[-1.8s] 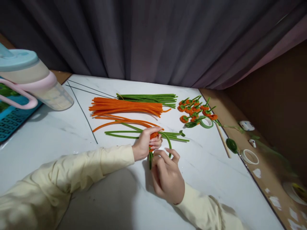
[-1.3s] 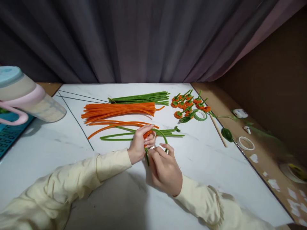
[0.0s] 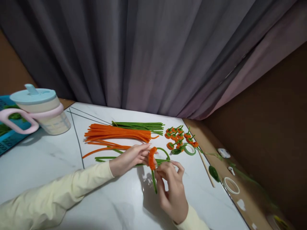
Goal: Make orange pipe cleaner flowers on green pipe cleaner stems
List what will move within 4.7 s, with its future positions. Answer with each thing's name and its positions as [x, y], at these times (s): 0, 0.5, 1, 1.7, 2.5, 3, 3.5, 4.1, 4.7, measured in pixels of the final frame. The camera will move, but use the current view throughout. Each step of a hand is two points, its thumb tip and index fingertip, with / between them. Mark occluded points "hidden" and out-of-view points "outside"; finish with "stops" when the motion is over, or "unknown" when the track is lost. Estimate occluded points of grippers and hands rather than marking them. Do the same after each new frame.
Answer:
orange pipe cleaner flower on green stem: [152, 158] [154, 151] [148, 148] [149, 150] [152, 147] [151, 144] [150, 144] [151, 147] [147, 150]
left hand: [153, 144]/[157, 154] [154, 144]/[158, 153] [149, 139]/[152, 145] [152, 143]/[154, 148] [152, 142]/[149, 147] [150, 138]/[150, 144] [153, 139]/[149, 146] [152, 140]/[147, 148] [152, 144]/[146, 149]
right hand: [162, 175]/[156, 175] [158, 164]/[158, 163] [156, 168]/[150, 170] [152, 164]/[147, 161] [161, 153]/[155, 157] [159, 151]/[152, 151] [159, 151]/[152, 148] [163, 156]/[153, 153] [161, 160]/[150, 151]

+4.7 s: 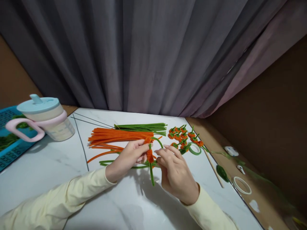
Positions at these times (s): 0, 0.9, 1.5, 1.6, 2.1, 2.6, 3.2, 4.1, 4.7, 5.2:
orange pipe cleaner flower on green stem: [150, 153] [147, 164] [145, 166] [144, 168] [147, 172] [155, 174] [150, 164] [145, 183] [143, 181] [145, 192]
left hand: [154, 146]/[148, 152] [154, 155]/[152, 157] [158, 156]/[149, 166] [157, 157]/[149, 166] [160, 164]/[153, 176] [153, 178]/[143, 188] [145, 161]/[146, 169] [144, 181]/[143, 189] [142, 181]/[144, 189] [145, 192]/[145, 188]
right hand: [164, 163]/[152, 154] [156, 162]/[152, 159] [154, 163]/[155, 169] [157, 161]/[156, 169] [164, 169]/[159, 168] [166, 174]/[161, 168] [173, 168]/[170, 166] [159, 189]/[152, 186] [158, 185]/[153, 177] [155, 194]/[146, 194]

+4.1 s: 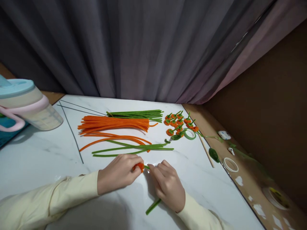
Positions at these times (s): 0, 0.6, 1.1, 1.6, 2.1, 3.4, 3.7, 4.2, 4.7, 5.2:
orange pipe cleaner flower on green stem: [140, 167] [138, 166] [140, 176] [143, 174] [147, 172] [150, 169] [152, 171] [154, 175] [155, 179] [151, 184]
left hand: [138, 166]/[138, 173] [136, 166]/[139, 173] [140, 176]/[140, 172] [144, 173]/[143, 172] [146, 184]/[151, 167] [142, 171]/[147, 172] [143, 173]/[148, 175] [148, 173]/[146, 178] [148, 174]/[139, 187] [146, 171]/[134, 187]
right hand: [154, 172]/[147, 170] [153, 169]/[147, 161] [150, 177]/[141, 177] [148, 177]/[144, 169] [157, 180]/[148, 171] [156, 176]/[152, 169] [152, 180]/[151, 162] [150, 178]/[151, 173] [145, 184]/[148, 180] [151, 184]/[146, 173]

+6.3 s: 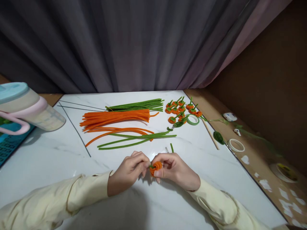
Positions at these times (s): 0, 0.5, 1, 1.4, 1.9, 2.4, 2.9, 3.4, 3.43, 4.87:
orange pipe cleaner flower on green stem: [156, 169] [153, 163] [155, 164] [154, 163] [154, 164] [153, 162] [153, 158] [150, 155] [150, 155] [165, 140]
small bunch of long green pipe cleaners: [138, 139] [138, 139] [138, 139] [138, 139] [138, 139] [138, 139] [138, 139] [138, 139] [138, 139] [141, 160]
left hand: [149, 160]/[145, 172] [149, 159]/[150, 162] [149, 167]/[155, 161] [149, 165]/[147, 170] [147, 163]/[148, 164] [146, 161]/[147, 163] [149, 160]/[147, 155] [151, 154]/[152, 151] [151, 154]/[152, 152] [158, 146]/[163, 137]
right hand: [153, 174]/[154, 169] [154, 166]/[155, 159] [156, 168]/[154, 159] [152, 173]/[151, 161] [151, 170]/[148, 161] [152, 173]/[150, 156] [159, 163]/[154, 157] [159, 161]/[155, 156] [160, 160]/[155, 157] [167, 145]/[164, 141]

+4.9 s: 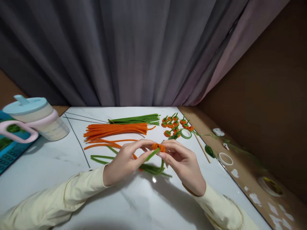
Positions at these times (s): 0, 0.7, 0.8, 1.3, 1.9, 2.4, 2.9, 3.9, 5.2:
orange pipe cleaner flower on green stem: [158, 149] [150, 131] [150, 131] [149, 133] [149, 140] [149, 147] [150, 150] [147, 150] [148, 142]
small bunch of long green pipe cleaners: [139, 165] [133, 174] stops
left hand: [153, 153]/[157, 146] [149, 131]/[151, 132] [149, 131]/[150, 131] [150, 131]/[153, 126] [154, 140]/[155, 142] [155, 148]/[154, 151] [155, 153]/[155, 156] [145, 150]/[145, 156] [146, 133]/[145, 140]
right hand: [160, 152]/[158, 150] [153, 127]/[152, 131] [151, 126]/[151, 130] [153, 127]/[149, 126] [149, 131]/[153, 138] [146, 133]/[151, 140] [149, 135]/[152, 142] [146, 136]/[147, 142] [146, 139]/[144, 143]

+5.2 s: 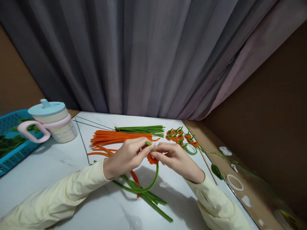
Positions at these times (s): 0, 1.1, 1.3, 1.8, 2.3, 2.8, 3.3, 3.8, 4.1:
orange pipe cleaner flower on green stem: [153, 156] [152, 153] [153, 151] [153, 150] [154, 146] [153, 147] [153, 143] [155, 148] [155, 148]
left hand: [152, 146]/[150, 153] [152, 148]/[152, 146] [151, 153]/[152, 150] [150, 151]/[151, 147] [149, 135]/[149, 144] [153, 144]/[155, 153] [151, 146]/[152, 153] [152, 151]/[151, 159] [152, 148]/[152, 155]
right hand: [152, 153]/[149, 157] [152, 155]/[149, 149] [153, 154]/[155, 147] [152, 153]/[157, 146] [158, 146]/[157, 149] [156, 150]/[150, 145] [156, 147]/[151, 138] [155, 152]/[152, 149] [156, 150]/[154, 147]

